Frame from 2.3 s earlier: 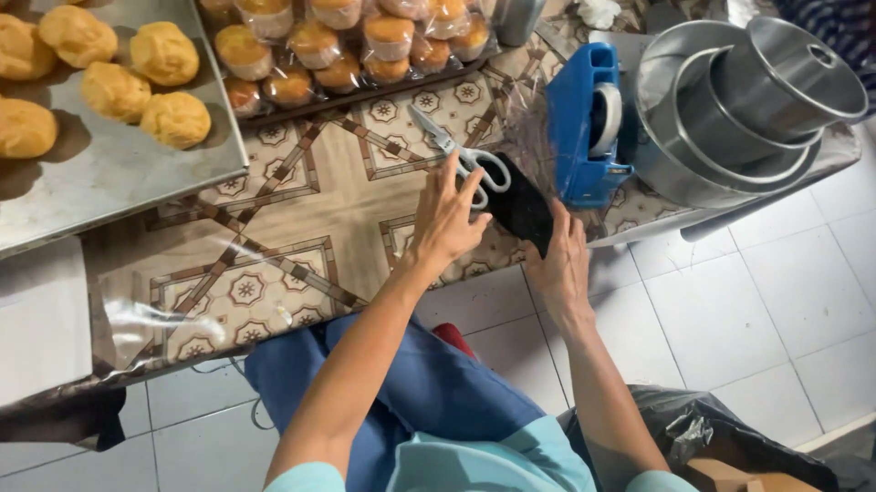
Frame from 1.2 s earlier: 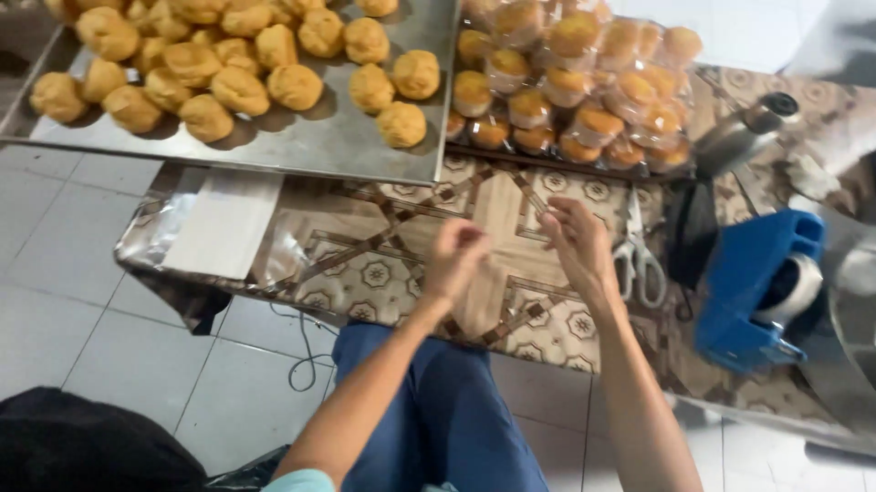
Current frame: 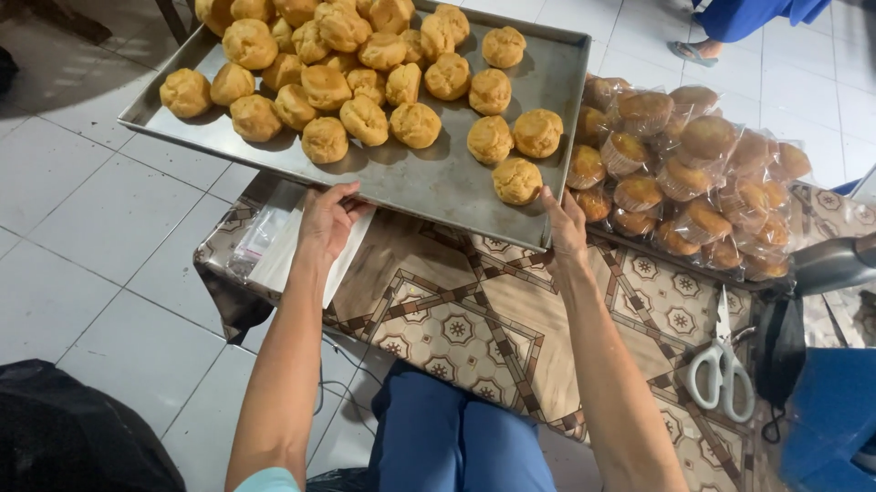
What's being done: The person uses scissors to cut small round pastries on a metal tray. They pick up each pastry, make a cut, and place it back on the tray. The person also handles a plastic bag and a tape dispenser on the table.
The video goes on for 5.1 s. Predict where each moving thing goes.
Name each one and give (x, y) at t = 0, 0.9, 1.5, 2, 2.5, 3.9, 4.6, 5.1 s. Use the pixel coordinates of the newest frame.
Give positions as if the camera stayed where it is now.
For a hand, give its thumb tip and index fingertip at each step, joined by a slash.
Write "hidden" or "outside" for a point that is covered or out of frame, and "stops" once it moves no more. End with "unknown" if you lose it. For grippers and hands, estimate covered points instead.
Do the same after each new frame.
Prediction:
white-handled scissors: (721, 355) (721, 355) (721, 355) (721, 355) (721, 355) (755, 337) outside outside
metal baking tray: (363, 107) (328, 186) (453, 344) (418, 352) (427, 343) (487, 344) (449, 317) (442, 325)
left hand: (359, 180)/(335, 179) (321, 335)/(299, 305) outside/(387, 451) outside/(385, 478) outside/(398, 459) outside/(454, 489) outside outside
right hand: (543, 184)/(540, 183) (613, 320)/(596, 308) outside/(678, 488) outside/(674, 479) outside/(678, 473) (706, 292)/(744, 264) outside outside

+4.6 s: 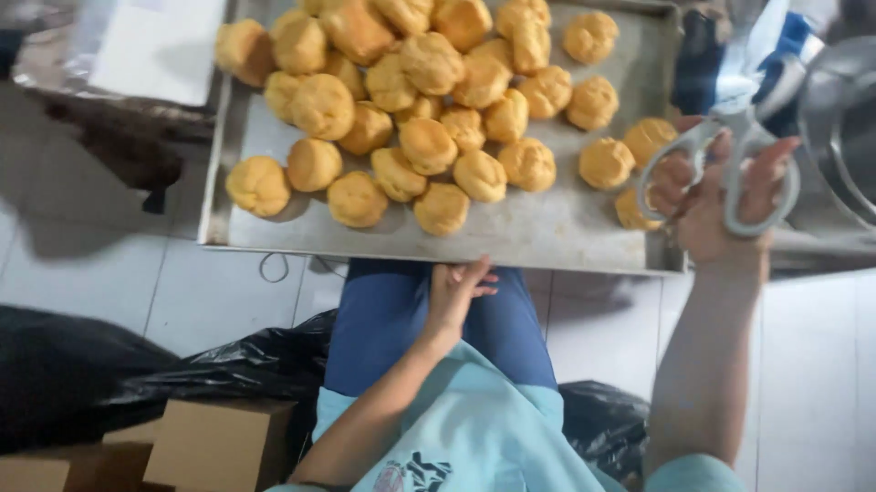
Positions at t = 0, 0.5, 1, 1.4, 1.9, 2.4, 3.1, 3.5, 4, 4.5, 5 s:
white-handled scissors: (734, 123) (837, 266) (853, 268) (869, 275) (863, 284) outside outside (870, 270) outside (775, 372) (540, 465)
metal baking tray: (445, 116) (459, 127) stops
round golden pastry: (635, 209) (635, 209) (648, 224) (656, 230) (646, 237) stops
round golden pastry: (605, 163) (605, 163) (605, 163) (605, 163) (618, 172) (645, 187) (632, 190) stops
round golden pastry: (593, 102) (593, 102) (593, 102) (593, 102) (593, 102) (593, 102) (593, 102) (593, 102) (615, 100) (594, 138) (503, 157)
left hand: (488, 261)/(489, 260) (603, 234)/(644, 206) (641, 239)/(657, 213) (655, 251)/(672, 204) (594, 191)/(631, 156) (632, 208)/(674, 160) (677, 129)/(674, 108) (668, 143)/(684, 106) (594, 128)/(632, 71) (590, 184)/(605, 102) (510, 209)/(514, 106)
right hand: (794, 145)/(686, 135) (740, 277)/(706, 247) (700, 278)/(722, 258) (719, 268)/(731, 253) (710, 282)/(724, 266) (709, 286)/(724, 270) (700, 290)/(712, 273) (696, 291)/(708, 274) (723, 333)/(670, 284) (610, 352)/(590, 281) (537, 366)/(534, 297)

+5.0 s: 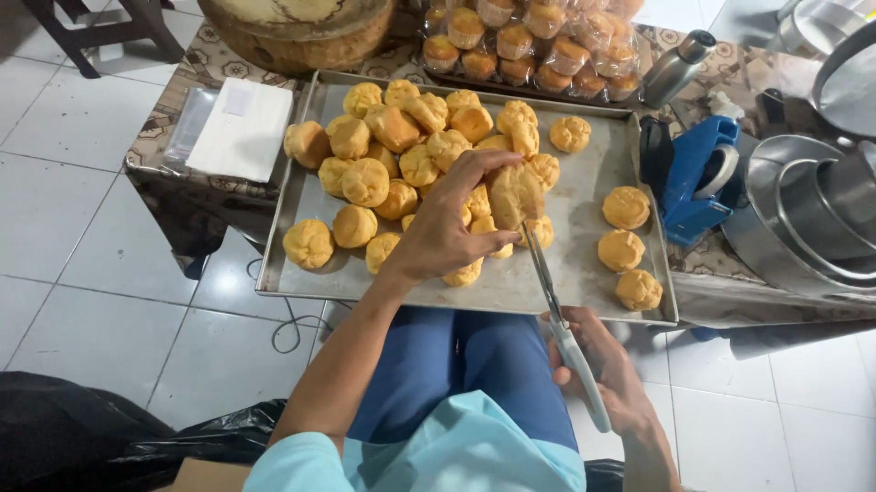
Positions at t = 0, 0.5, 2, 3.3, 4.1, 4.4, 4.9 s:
round golden pastry: (515, 195) (504, 204) (533, 211) (547, 228) (553, 226) stops
left hand: (521, 237)/(521, 161) (513, 248)/(519, 163) (532, 254)/(546, 181) (548, 268)/(560, 201) (550, 262)/(559, 198) (552, 268)/(567, 210) (553, 266)/(568, 210)
right hand: (551, 369)/(544, 321) (564, 380)/(528, 333) (536, 369)/(521, 327) (538, 356)/(524, 313) (545, 363)/(526, 315) (548, 359)/(530, 311) (552, 362)/(530, 320)

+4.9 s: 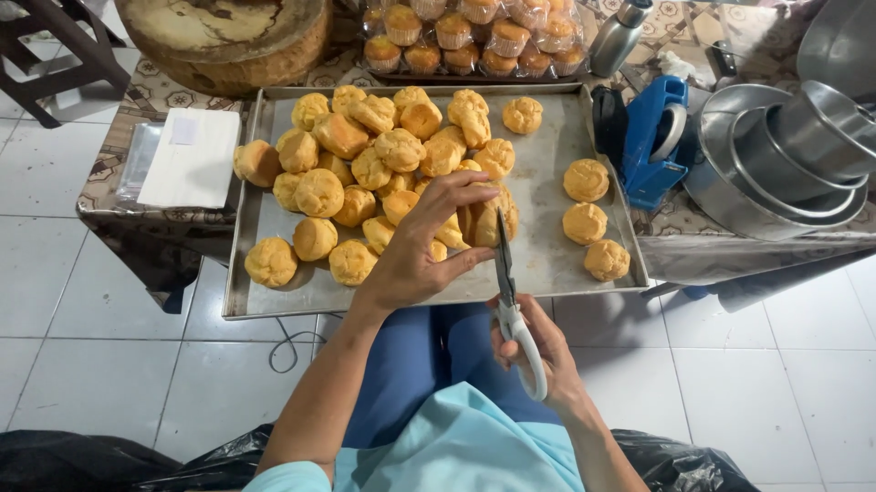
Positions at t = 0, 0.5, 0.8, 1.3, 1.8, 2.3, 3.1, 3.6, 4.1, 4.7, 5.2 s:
white-handled scissors: (509, 307) (510, 306) (511, 307) (529, 320) (555, 218) (559, 223) (621, 239) (676, 267) (671, 269) (699, 276) (673, 255)
round golden pastry: (489, 216) (489, 215) (490, 216) (459, 199) (502, 236) (503, 240) (546, 174) (569, 145) (591, 149) (584, 150) (584, 150)
round golden pastry: (521, 115) (521, 115) (521, 115) (521, 115) (521, 115) (521, 115) (521, 115) (521, 115) (521, 115) (515, 112) (558, 94)
left hand: (494, 251)/(496, 195) (493, 252)/(498, 198) (494, 253)/(499, 192) (455, 203)/(449, 166) (524, 276)/(500, 198) (523, 277)/(501, 207) (564, 191)/(544, 153) (593, 147)/(561, 127) (601, 151)/(572, 136) (534, 137)/(542, 96) (555, 112)/(561, 78)
right hand: (507, 346)/(488, 307) (509, 345)/(489, 310) (503, 349)/(488, 306) (509, 356)/(510, 317) (508, 259)/(546, 203) (514, 257)/(551, 199) (590, 257)/(624, 228) (640, 273)/(683, 260) (642, 270)/(671, 269) (671, 273)/(706, 269) (643, 265)/(658, 242)

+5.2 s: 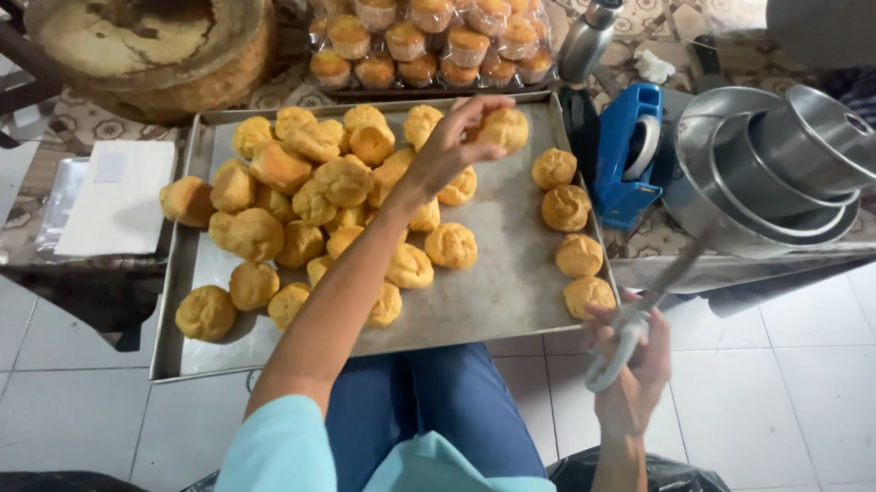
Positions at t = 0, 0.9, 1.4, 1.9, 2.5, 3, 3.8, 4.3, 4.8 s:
white-handled scissors: (639, 312) (450, 393) (461, 405) (463, 397) (471, 394) (448, 404) (438, 393) stops
round golden pastry: (502, 130) (328, 281) (352, 274) (354, 275) (358, 276) (377, 281) (393, 285) (402, 295) (391, 300)
left hand: (503, 149)/(511, 106) (326, 286)/(314, 237) (352, 294)/(325, 220) (356, 300)/(350, 224) (367, 302)/(358, 226) (382, 303)/(384, 236) (398, 302)/(408, 242) (410, 321)/(420, 251) (401, 330)/(414, 253)
right hand: (605, 326)/(625, 292) (441, 453)/(439, 378) (454, 444)/(441, 385) (451, 451)/(448, 381) (461, 441)/(458, 382) (437, 452)/(434, 392) (415, 438)/(424, 387) (423, 450)/(419, 389) (422, 441)/(424, 390)

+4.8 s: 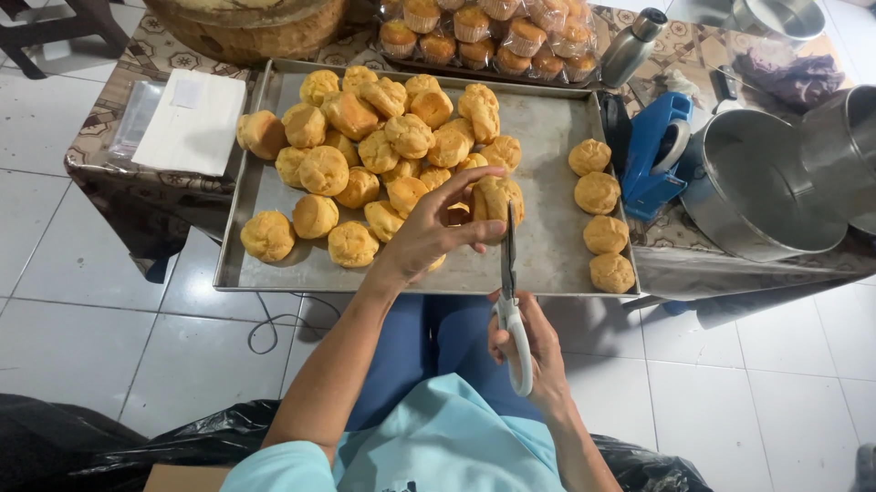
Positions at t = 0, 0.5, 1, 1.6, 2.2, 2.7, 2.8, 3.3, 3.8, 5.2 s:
white-handled scissors: (511, 301) (512, 301) (510, 303) (510, 303) (512, 303) (518, 311) (522, 319) (524, 312) (521, 306) (525, 300)
round golden pastry: (497, 204) (497, 208) (496, 210) (496, 213) (499, 214) (484, 195) (472, 185) (475, 190) (477, 185) (499, 200)
left hand: (503, 229)/(508, 176) (502, 242)/(507, 178) (509, 241)/(508, 172) (508, 246)/(509, 174) (509, 253)/(513, 180) (492, 224)/(486, 161) (467, 201)/(464, 154) (462, 198)/(470, 153) (473, 205)/(468, 148) (503, 230)/(503, 169)
right hand: (499, 334)/(489, 305) (506, 334)/(489, 302) (495, 335)/(491, 300) (492, 333)/(489, 302) (495, 332)/(491, 302) (510, 341)/(494, 311) (514, 348)/(499, 319) (520, 336)/(502, 312) (534, 338)/(496, 312) (525, 330)/(502, 300)

